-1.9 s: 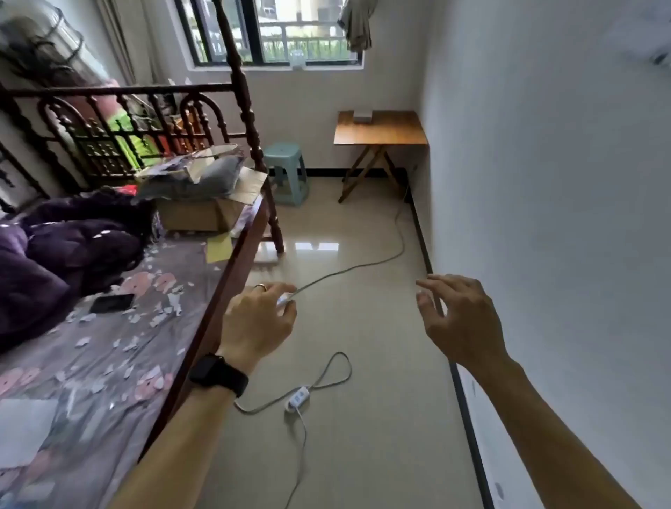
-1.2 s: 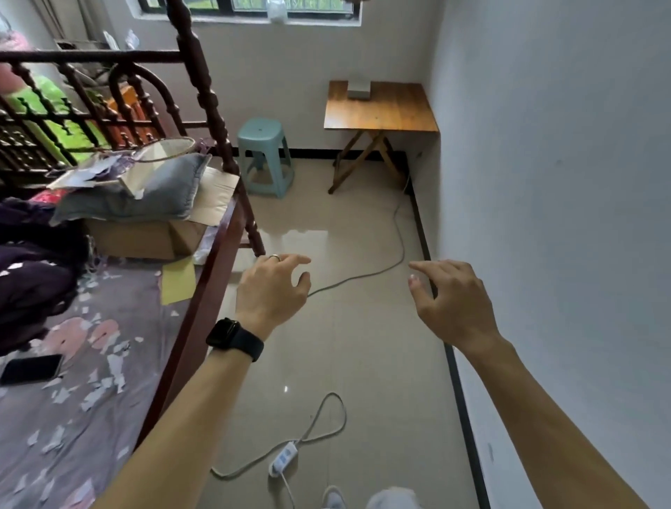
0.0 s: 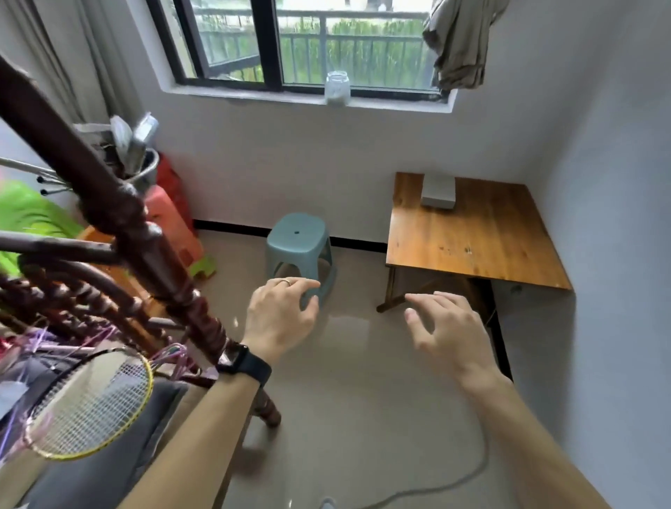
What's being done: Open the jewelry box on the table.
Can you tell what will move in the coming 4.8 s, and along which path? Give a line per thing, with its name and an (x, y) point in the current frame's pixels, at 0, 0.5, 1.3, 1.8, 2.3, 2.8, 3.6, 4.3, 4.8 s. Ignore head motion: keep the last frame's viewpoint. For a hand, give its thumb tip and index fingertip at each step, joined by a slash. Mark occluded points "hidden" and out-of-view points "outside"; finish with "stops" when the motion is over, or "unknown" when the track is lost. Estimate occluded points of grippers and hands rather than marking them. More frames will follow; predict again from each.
gray jewelry box: (438, 191) (438, 191) (438, 191) (438, 191) (438, 191) (438, 191) (428, 191) (411, 197) (412, 201)
left hand: (314, 296)/(316, 281) (320, 199)/(322, 194) (350, 146)/(353, 147) (403, 151)/(408, 157) (426, 162)/(431, 169) (432, 177)/(437, 181) (423, 193)/(433, 191) (397, 191)/(411, 185) (397, 198)/(410, 190)
right hand: (411, 311)/(407, 296) (384, 206)/(382, 201) (386, 150)/(387, 152) (426, 159)/(429, 163) (440, 167)/(444, 171) (426, 193)/(429, 196) (416, 212)/(425, 213) (395, 208)/(410, 205) (397, 207)/(413, 210)

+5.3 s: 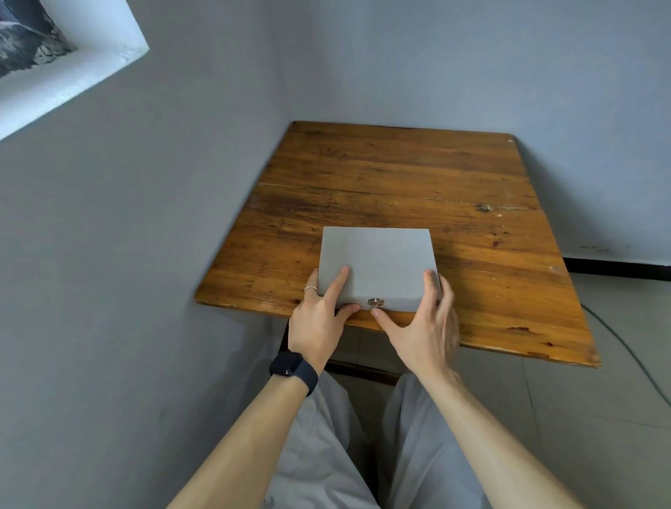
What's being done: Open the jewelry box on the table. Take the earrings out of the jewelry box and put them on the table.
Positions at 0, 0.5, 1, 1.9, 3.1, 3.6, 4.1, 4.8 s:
gray jewelry box: (377, 268) (376, 269) (378, 266) (379, 235) (358, 220) (374, 207) stops
blue feather earring: hidden hidden hidden (336, 185) (336, 185) (336, 185) (336, 175) (405, 248)
blue feather earring: hidden hidden hidden (331, 246) (331, 246) (331, 246) (331, 246) (333, 229)
left hand: (354, 303)/(341, 266) (354, 305)/(340, 267) (348, 290)/(339, 257) (343, 161)/(334, 159) (322, 229)/(303, 213) (360, 251)/(315, 218) (357, 253)/(317, 218) (343, 239)/(324, 233)
right hand: (375, 312)/(430, 272) (388, 304)/(430, 273) (400, 303)/(445, 274) (428, 268)/(437, 257) (401, 253)/(409, 239) (337, 175)/(345, 165) (335, 153)/(336, 163) (424, 235)/(418, 238)

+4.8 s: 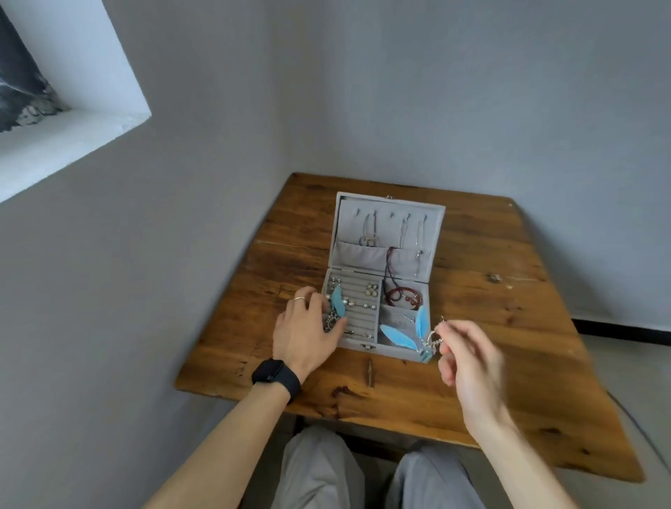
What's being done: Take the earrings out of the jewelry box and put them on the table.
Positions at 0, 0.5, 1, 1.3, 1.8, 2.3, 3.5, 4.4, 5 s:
blue feather earring: (417, 336) (424, 392) (424, 417) (421, 414) (414, 448) (411, 461) (415, 456) (370, 428) (249, 419)
blue feather earring: (337, 304) (344, 311) (376, 357) (403, 419) (393, 438) (399, 430) (396, 439) (317, 418) (225, 413)
left hand: (346, 316)/(326, 305) (335, 310)/(326, 312) (371, 332)/(369, 335) (405, 387)/(404, 387) (408, 404)/(396, 390) (398, 391)/(400, 382) (399, 372)/(400, 389) (308, 382)/(317, 387) (235, 369)/(237, 372)
right hand: (442, 328)/(435, 331) (452, 384)/(446, 391) (443, 380)/(438, 383) (433, 386)/(425, 381) (409, 404)/(408, 396) (410, 409)/(402, 402) (410, 406)/(411, 400) (365, 400)/(368, 397) (244, 377)/(251, 372)

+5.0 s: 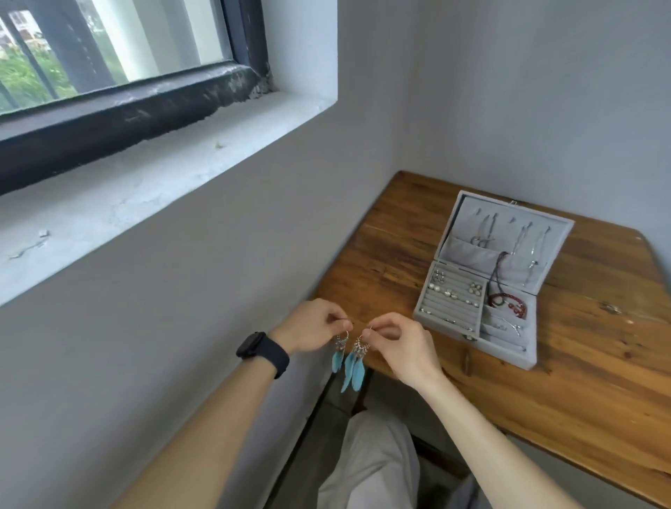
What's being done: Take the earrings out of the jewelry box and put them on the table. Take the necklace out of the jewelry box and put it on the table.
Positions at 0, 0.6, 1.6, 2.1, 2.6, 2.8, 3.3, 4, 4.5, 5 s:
blue feather earring: (355, 367) (369, 332) (392, 320) (376, 334) (382, 317) (382, 317) (373, 317) stops
blue feather earring: (338, 356) (344, 326) (355, 312) (361, 305) (365, 310) (365, 313) (360, 311) (354, 306) stops
thin necklace with round pendant: (484, 233) (484, 233) (484, 233) (484, 233) (484, 233) (484, 233) (484, 233) (484, 233) (489, 234) (538, 204)
left hand: (351, 322)/(350, 327) (365, 293)/(364, 294) (399, 307)/(397, 319) (373, 322)/(365, 317) (361, 296)/(356, 287) (360, 304)/(363, 284) (353, 303)/(363, 282) (451, 275)/(442, 241) (450, 287)/(439, 251) (450, 287)/(440, 250)
right hand: (362, 329)/(367, 328) (375, 299)/(381, 300) (402, 279)/(403, 284) (378, 294)/(378, 296) (387, 280)/(393, 272) (383, 320)/(385, 302) (369, 336)/(375, 308) (492, 248)/(504, 243) (498, 222)/(499, 233) (583, 172)/(578, 176)

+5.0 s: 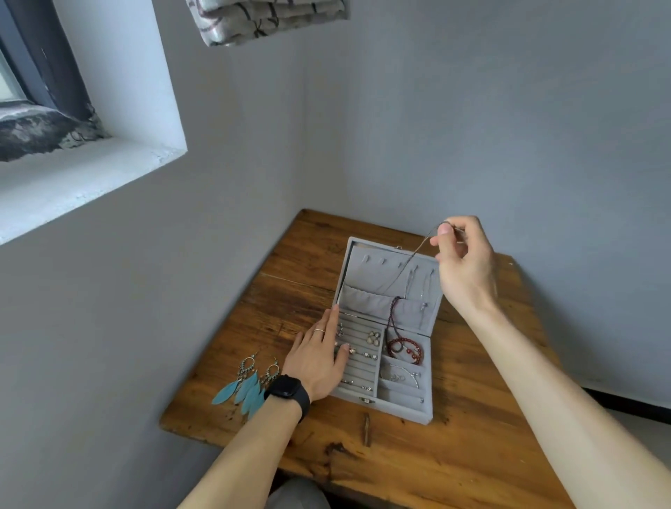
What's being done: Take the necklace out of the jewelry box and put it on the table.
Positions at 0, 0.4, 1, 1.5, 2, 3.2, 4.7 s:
thin necklace with round pendant: (412, 257) (457, 264) (501, 502) (499, 491) (475, 457) (503, 426) (513, 441)
left hand: (347, 342)/(334, 302) (446, 285)/(414, 221) (524, 411)/(528, 410) (529, 401)/(519, 416) (441, 345)/(442, 355) (496, 340)/(482, 334) (352, 409)/(353, 375)
right hand: (445, 226)/(441, 230) (494, 225)/(488, 229) (526, 427)/(523, 414) (473, 508)/(435, 499) outside outside (429, 409)/(427, 382)

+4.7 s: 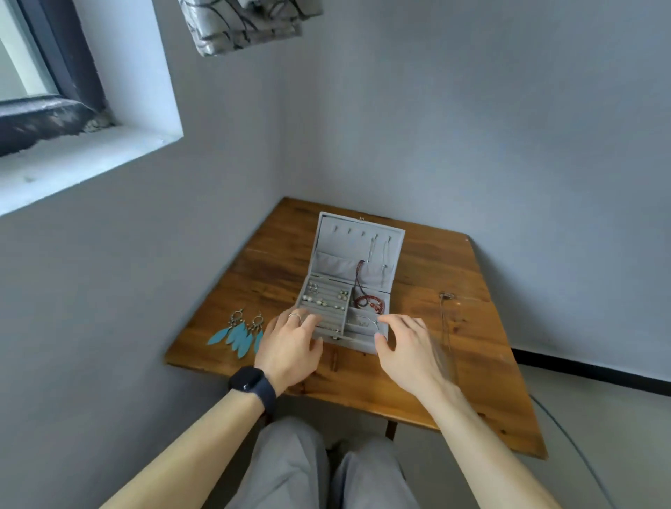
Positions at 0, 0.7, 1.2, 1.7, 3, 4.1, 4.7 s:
dark red cord necklace: (360, 287) (359, 271) (376, 232) (379, 291) (484, 434) (459, 431) (475, 416)
left hand: (319, 336)/(321, 313) (314, 311)/(305, 285) (315, 312)/(305, 284) (375, 291)/(373, 299) (452, 361)/(447, 355) (441, 375)/(455, 374) (471, 354)/(452, 365)
right hand: (378, 331)/(378, 315) (350, 269)/(357, 276) (377, 208)/(375, 216) (392, 278)/(382, 286) (512, 457)/(485, 451) (513, 487)/(498, 470) (542, 451)/(522, 455)

